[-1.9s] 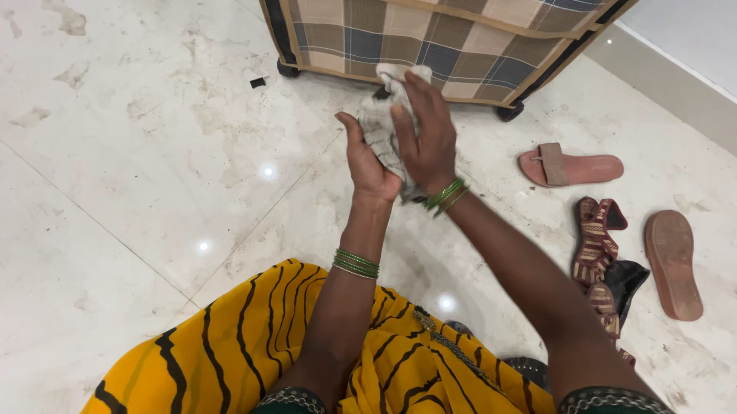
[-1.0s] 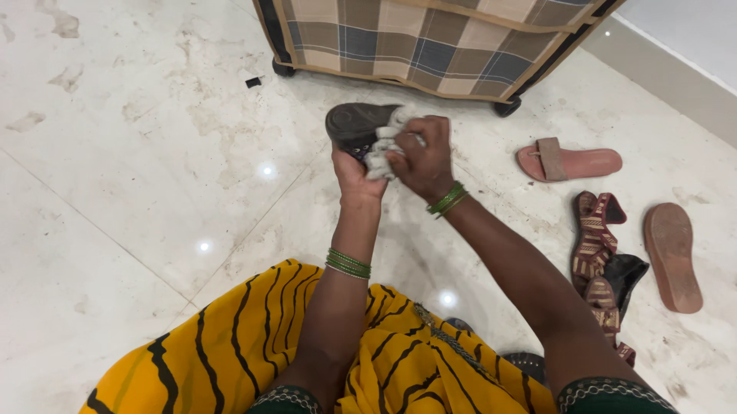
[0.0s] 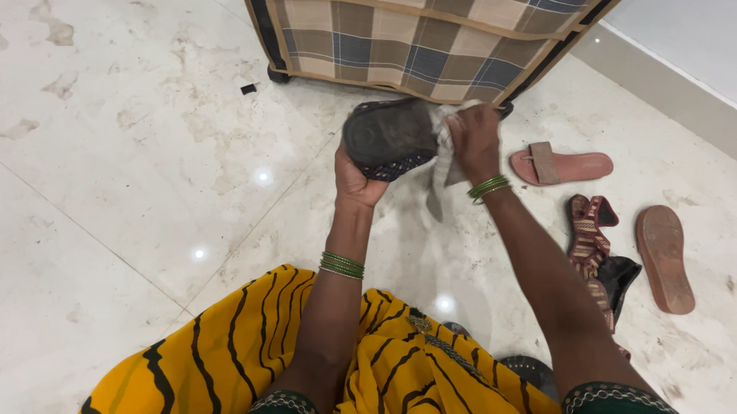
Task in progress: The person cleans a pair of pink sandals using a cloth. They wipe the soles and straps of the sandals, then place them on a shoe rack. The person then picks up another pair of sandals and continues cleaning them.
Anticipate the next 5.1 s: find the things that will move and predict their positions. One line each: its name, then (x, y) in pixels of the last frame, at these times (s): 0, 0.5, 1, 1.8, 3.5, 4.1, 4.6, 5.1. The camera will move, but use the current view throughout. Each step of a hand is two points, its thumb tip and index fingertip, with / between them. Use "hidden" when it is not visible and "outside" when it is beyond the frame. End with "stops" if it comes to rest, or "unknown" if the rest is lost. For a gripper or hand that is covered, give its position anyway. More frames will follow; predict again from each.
grey-white striped cloth: (447, 149) (419, 129) (450, 116) (483, 138) hidden outside outside (500, 141)
black patterned slip-on shoe: (390, 138) (420, 176) (436, 177) (465, 176) hidden hidden hidden hidden
left hand: (353, 127)/(374, 115) (414, 159)/(421, 149) (430, 172)/(424, 184) (443, 182)/(428, 190) unknown
right hand: (449, 121)/(459, 115) (423, 139)/(430, 100) (454, 127)/(459, 106) (474, 134)/(478, 126) unknown

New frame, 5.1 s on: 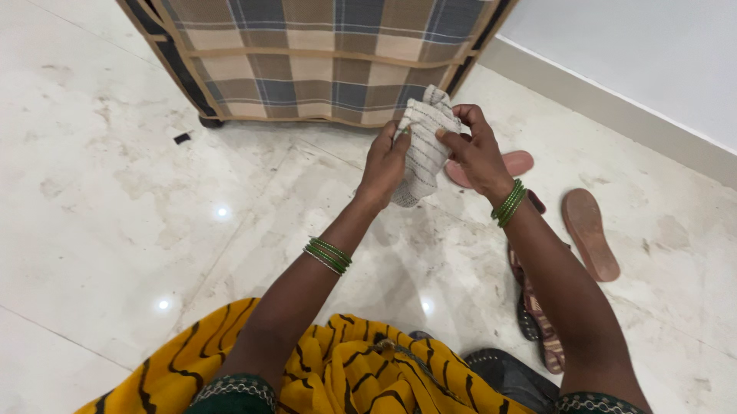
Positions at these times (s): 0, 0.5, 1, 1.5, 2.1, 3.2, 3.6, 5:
grey-white striped cloth: (424, 140) (467, 167) (535, 132) (469, 164) (442, 183) (414, 189) (405, 174) (415, 107)
pink sandal with beige strap: (501, 167) (501, 167) (501, 167) (501, 167) (492, 170) (381, 188) (350, 210) (343, 188)
left hand: (408, 135)/(416, 124) (453, 143)/(462, 146) (442, 209)/(445, 212) (390, 350)/(376, 349) (403, 216)/(388, 204) (381, 194)/(378, 177) (398, 201)/(379, 203) (350, 183)/(352, 172)
right hand: (440, 132)/(446, 114) (483, 149)/(489, 130) (569, 121)/(564, 120) (484, 147)/(491, 145) (449, 172)/(470, 162) (407, 179)/(397, 177) (392, 182)/(372, 175) (437, 85)/(434, 67)

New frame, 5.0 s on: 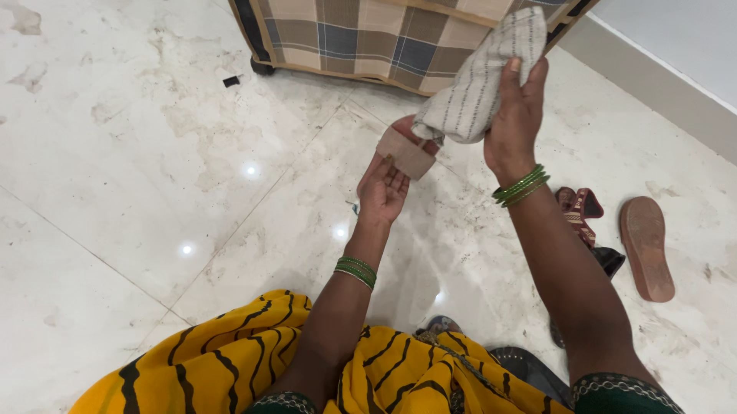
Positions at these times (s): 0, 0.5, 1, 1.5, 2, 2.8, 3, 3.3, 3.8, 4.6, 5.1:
grey-white striped cloth: (484, 83) (419, 114) (413, 123) (396, 118) (439, 107) (436, 115) (409, 136) (441, 117) (461, 122) (414, 122) (442, 150)
pink sandal with beige strap: (400, 159) (385, 171) (399, 170) (404, 171) (402, 165) (401, 181) (397, 186) (392, 174) (390, 156) (385, 172) (409, 146)
left hand: (389, 158)/(392, 146) (364, 138)/(406, 127) (362, 144)/(416, 130) (366, 143)/(427, 132) (357, 145)/(403, 128) (378, 152)/(421, 143) (387, 157)/(422, 150) (380, 149)/(416, 142) (380, 145)/(406, 137) (397, 145)/(419, 140) (412, 146)/(404, 122)
right hand: (516, 61)/(515, 40) (408, 161)/(402, 124) (404, 153)/(404, 126) (400, 131)/(396, 107) (454, 121)/(453, 96) (447, 115)/(447, 106) (406, 159)/(403, 145) (452, 115)/(452, 107) (466, 108)/(466, 110) (414, 134)/(418, 124) (454, 128)/(444, 131)

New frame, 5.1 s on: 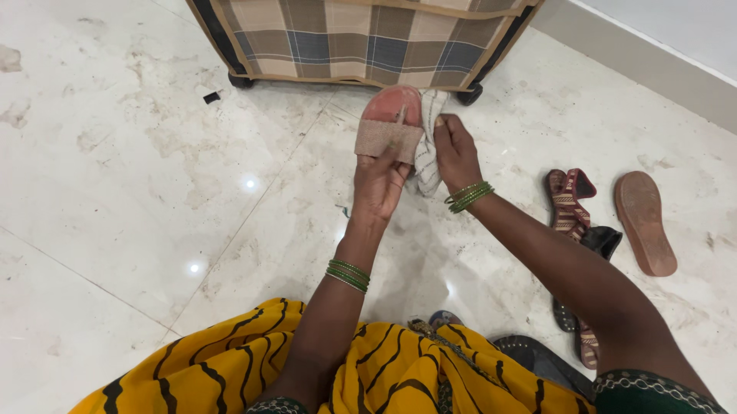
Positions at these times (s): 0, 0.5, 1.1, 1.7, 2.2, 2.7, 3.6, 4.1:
grey-white striped cloth: (428, 144) (415, 161) (401, 179) (412, 153) (405, 141) (429, 157) (411, 160) (406, 167)
pink sandal with beige strap: (387, 144) (382, 147) (372, 141) (376, 141) (363, 131) (376, 134) (368, 123) (363, 131)
left hand: (396, 143)/(387, 120) (382, 134)/(384, 120) (370, 137)/(367, 123) (385, 139)/(364, 124) (402, 142)/(384, 124) (413, 153)/(386, 122) (392, 135)/(368, 113) (403, 134)/(376, 129)
right hand: (438, 121)/(429, 125) (413, 148)/(411, 154) (404, 185)/(408, 175) (408, 159)/(409, 139) (411, 149)/(405, 123) (425, 130)/(420, 112) (404, 175)/(408, 148) (400, 181)/(409, 159)

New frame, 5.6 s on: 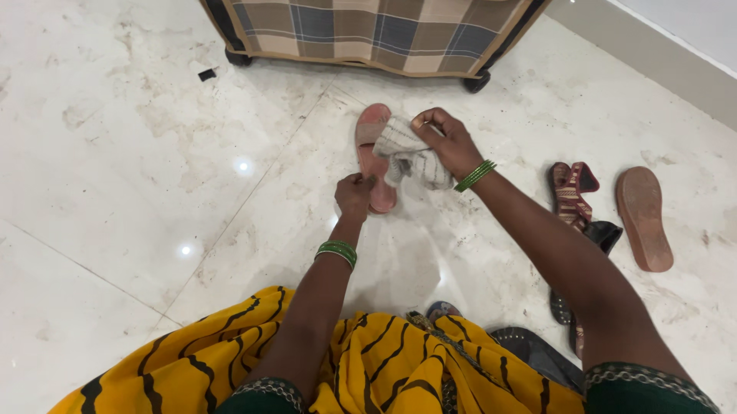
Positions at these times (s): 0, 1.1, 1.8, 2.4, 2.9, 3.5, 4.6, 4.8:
grey-white striped cloth: (409, 155) (379, 150) (371, 148) (372, 152) (370, 158) (384, 176) (376, 184) (383, 197)
pink sandal with beige strap: (375, 158) (367, 143) (367, 143) (367, 143) (367, 143) (367, 143) (367, 156) (367, 157)
left hand: (377, 178)/(366, 177) (380, 194)/(350, 176) (380, 196)/(359, 169) (378, 196)/(357, 168) (374, 191)/(365, 185) (367, 189)/(372, 184) (362, 186)/(371, 160) (362, 189)/(370, 157)
right hand: (417, 125)/(416, 127) (381, 164)/(384, 152) (370, 173)/(366, 152) (373, 172)/(369, 153) (380, 191)/(366, 174) (382, 202)/(382, 192) (381, 187)/(389, 158) (396, 209)/(407, 180)

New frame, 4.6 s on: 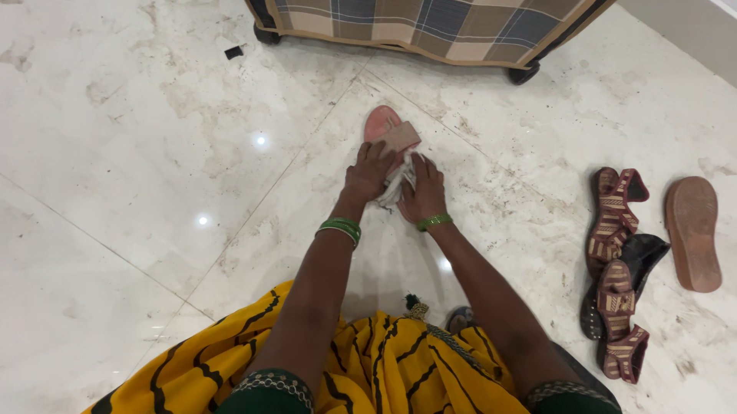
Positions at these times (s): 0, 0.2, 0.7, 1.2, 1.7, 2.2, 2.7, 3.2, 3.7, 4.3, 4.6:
grey-white striped cloth: (398, 181) (405, 194) (410, 196) (401, 181) (431, 176) (439, 169) (430, 161) (433, 150) (403, 150) (411, 140) (413, 140)
pink sandal with beige strap: (394, 155) (395, 157) (395, 158) (388, 159) (391, 162) (390, 169) (406, 173) (399, 171) (404, 165) stops
left hand: (383, 180)/(394, 153) (383, 184)/(394, 150) (386, 174)/(393, 149) (385, 169)/(388, 150) (381, 180)/(380, 155) (388, 203)/(386, 155) (398, 210)/(393, 156) (399, 209)/(376, 154) (401, 189)/(372, 148) (408, 206)/(372, 157) (399, 186)/(371, 151)
right hand: (404, 184)/(414, 153) (418, 208)/(432, 179) (417, 208)/(431, 183) (400, 189)/(413, 161) (435, 184)/(442, 156) (427, 183)/(459, 175) (420, 176)/(450, 166) (421, 166)/(449, 158) (397, 178)/(398, 153) (418, 160)/(414, 140) (401, 172)/(400, 147)

